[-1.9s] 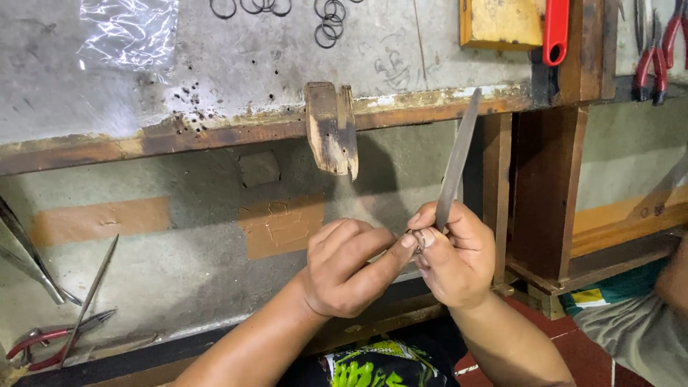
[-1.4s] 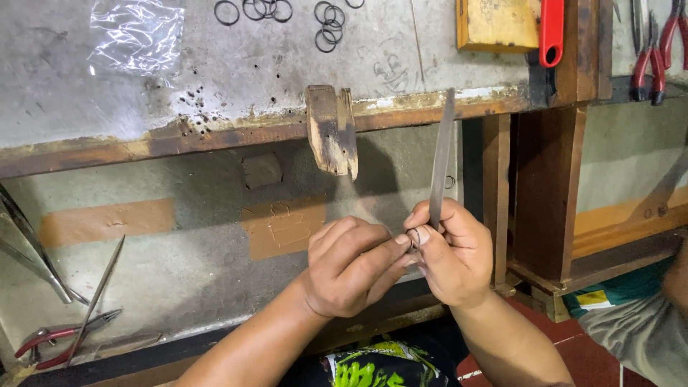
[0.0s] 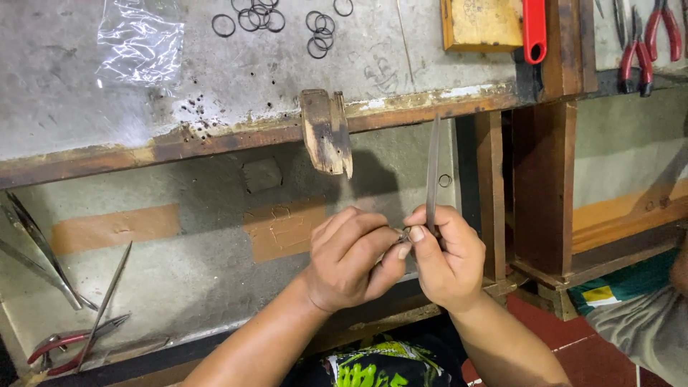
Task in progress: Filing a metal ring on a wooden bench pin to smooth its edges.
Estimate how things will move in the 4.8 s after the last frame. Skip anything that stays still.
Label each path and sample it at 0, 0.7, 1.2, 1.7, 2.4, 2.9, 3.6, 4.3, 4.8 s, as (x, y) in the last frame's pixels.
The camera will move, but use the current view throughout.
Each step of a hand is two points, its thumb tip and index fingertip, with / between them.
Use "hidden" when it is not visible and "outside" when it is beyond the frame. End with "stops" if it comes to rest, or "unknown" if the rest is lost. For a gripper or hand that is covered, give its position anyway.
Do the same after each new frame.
flat metal hand file: (433, 175) (439, 173) (509, 155) (506, 178) (505, 173) (483, 182) (373, 166) (371, 204) (375, 199)
small dark metal ring: (404, 234) (411, 228) (429, 188) (446, 152) stops
small dark metal ring: (325, 25) (325, 25) (325, 25) (325, 25) hidden hidden (364, 221) (367, 236) (360, 224)
left hand: (400, 241)/(401, 235) (404, 234)/(414, 221) (364, 199)/(371, 172) (360, 192)/(359, 179) (300, 29)/(302, 32) (376, 197)/(378, 199) (348, 224)/(350, 218) (356, 231)/(363, 220) (345, 223)/(346, 205)
right hand: (419, 224)/(408, 220) (424, 226)/(415, 224) (492, 205)/(488, 193) (487, 218)/(483, 208) (485, 221)/(483, 211) (463, 227)/(458, 218) (371, 211)/(365, 211) (363, 230)/(370, 232) (365, 231)/(373, 225)

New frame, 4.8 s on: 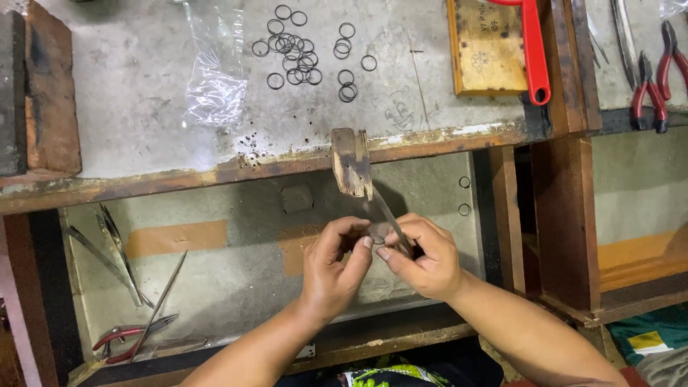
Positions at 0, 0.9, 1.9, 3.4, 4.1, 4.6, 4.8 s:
flat metal hand file: (391, 219) (389, 211) (389, 218) (360, 184) (364, 184) (366, 182) (370, 194)
small dark metal ring: (376, 239) (366, 201) (361, 199) (357, 198) stops
left hand: (364, 239)/(365, 223) (369, 208)/(369, 215) (368, 206)/(366, 209) (368, 201)/(361, 205) stops
right hand: (382, 248)/(389, 242) (415, 253)/(409, 227) (422, 258)/(414, 236) (398, 222)/(383, 206) (402, 226)/(387, 209) (403, 225)/(389, 206) (404, 234)/(389, 215)

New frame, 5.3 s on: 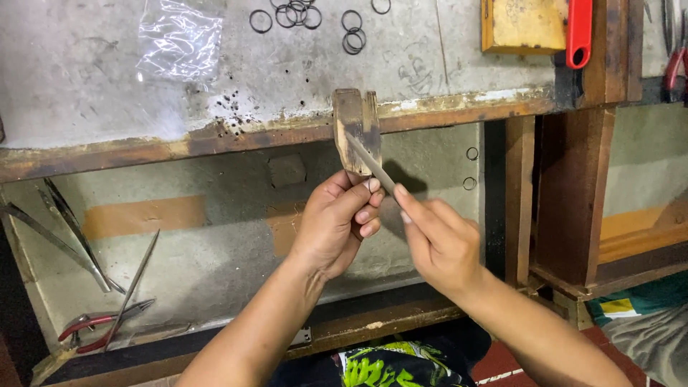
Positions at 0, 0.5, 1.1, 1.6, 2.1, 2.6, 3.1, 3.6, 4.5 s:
flat metal hand file: (373, 166) (367, 157) (367, 136) (399, 201) (382, 176) (388, 182) (390, 185) (386, 178) (379, 158)
right hand: (411, 214)/(397, 194) (407, 208)/(392, 188) (402, 189)/(390, 165) (434, 241)/(417, 220) (416, 223)/(401, 199) (415, 224)/(399, 199) (421, 228)/(405, 203) (416, 222)/(404, 198) (416, 211)/(401, 187)

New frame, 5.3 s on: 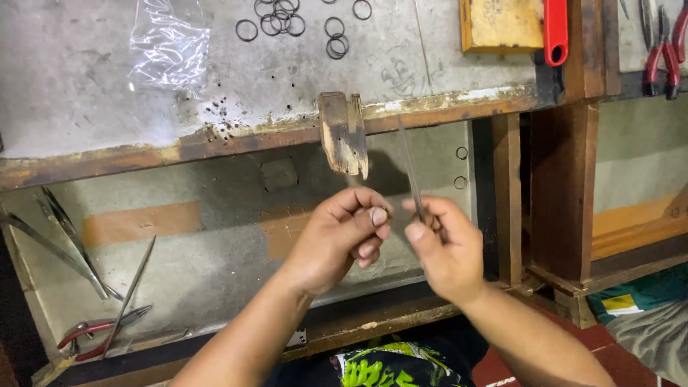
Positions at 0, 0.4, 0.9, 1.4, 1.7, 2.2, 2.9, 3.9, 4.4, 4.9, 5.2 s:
flat metal hand file: (411, 172) (421, 218) (439, 211) (444, 184) (421, 172) (411, 170) (410, 177) (380, 154) (384, 150) (386, 183) (385, 188)
small dark metal ring: (378, 213) (393, 261) (393, 262) (403, 257) (396, 246) (393, 238) (394, 252) (389, 231) (370, 208) (362, 188) (362, 184)
left hand: (381, 214)/(384, 209) (385, 255)/(385, 242) (380, 265)/(381, 254) (392, 275)/(395, 266) (389, 260)/(389, 254) (393, 253)/(385, 246) (400, 272)/(386, 257) (396, 250)/(379, 233) (371, 219)/(363, 216) (369, 202)/(363, 196) (369, 196)/(362, 197)
right hand: (412, 223)/(405, 202) (392, 275)/(402, 261) (404, 269)/(408, 259) (411, 257)/(407, 244) (408, 243)/(394, 231) (410, 244)/(398, 242) (415, 252)/(402, 253) (400, 224)/(387, 230) (404, 205)/(377, 201) (412, 236)/(408, 203) (415, 238)/(411, 208)

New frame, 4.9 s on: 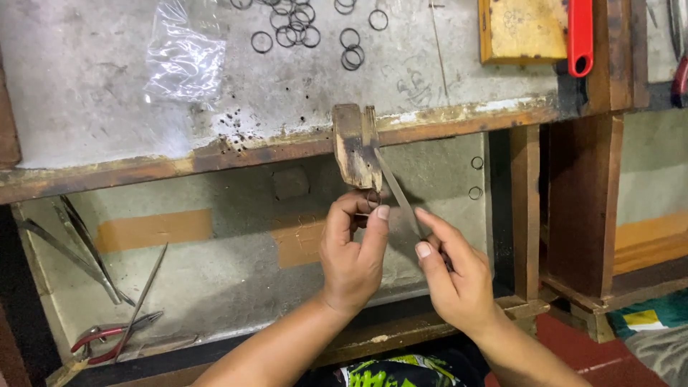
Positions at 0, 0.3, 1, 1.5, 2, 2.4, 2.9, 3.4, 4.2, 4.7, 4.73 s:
flat metal hand file: (398, 193) (396, 199) (404, 208) (408, 216) (407, 217) (403, 216) (404, 195) (406, 210) (385, 178) (381, 169) (384, 174)
left hand: (380, 214)/(373, 207) (380, 208)/(372, 208) (379, 205)/(374, 205) (376, 207)/(372, 207) (375, 202)/(372, 206) (376, 203)/(372, 207) (373, 197)/(372, 204) stops
right hand: (423, 249)/(420, 214) (426, 251)/(423, 220) (437, 256)/(432, 229) (438, 259)/(433, 230) (439, 259)/(431, 231) (436, 259)/(428, 235) (438, 241)/(425, 217) (434, 250)/(421, 228) (416, 227)/(404, 202) (410, 218)/(398, 193) (412, 223)/(400, 198)

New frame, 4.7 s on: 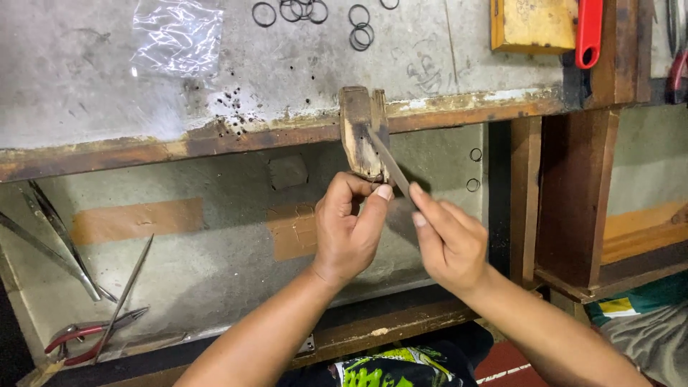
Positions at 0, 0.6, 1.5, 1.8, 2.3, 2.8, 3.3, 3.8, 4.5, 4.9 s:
flat metal hand file: (391, 164) (397, 185) (391, 157) (376, 155) (427, 166) (447, 185) (455, 176) (390, 165) (364, 163) (419, 169)
small dark metal ring: (378, 183) (377, 183) (379, 185) (378, 183) (403, 212) (428, 238) (423, 218) (394, 191) stops
left hand: (378, 188)/(373, 197) (377, 188)/(372, 196) (381, 187)/(376, 197) (380, 189)/(373, 197) (403, 222)/(404, 221) (421, 252)/(429, 245) (417, 224)/(418, 213) (388, 194)/(387, 194) (387, 190)/(379, 196) (391, 190)/(383, 192)
right hand: (418, 215)/(408, 190) (422, 233)/(414, 209) (411, 204)/(402, 177) (408, 212)/(399, 187) (433, 218)/(428, 186) (427, 231)/(417, 221) (433, 220)/(429, 214) (422, 204)/(410, 185) (408, 183)/(396, 180) (449, 198)/(440, 192)

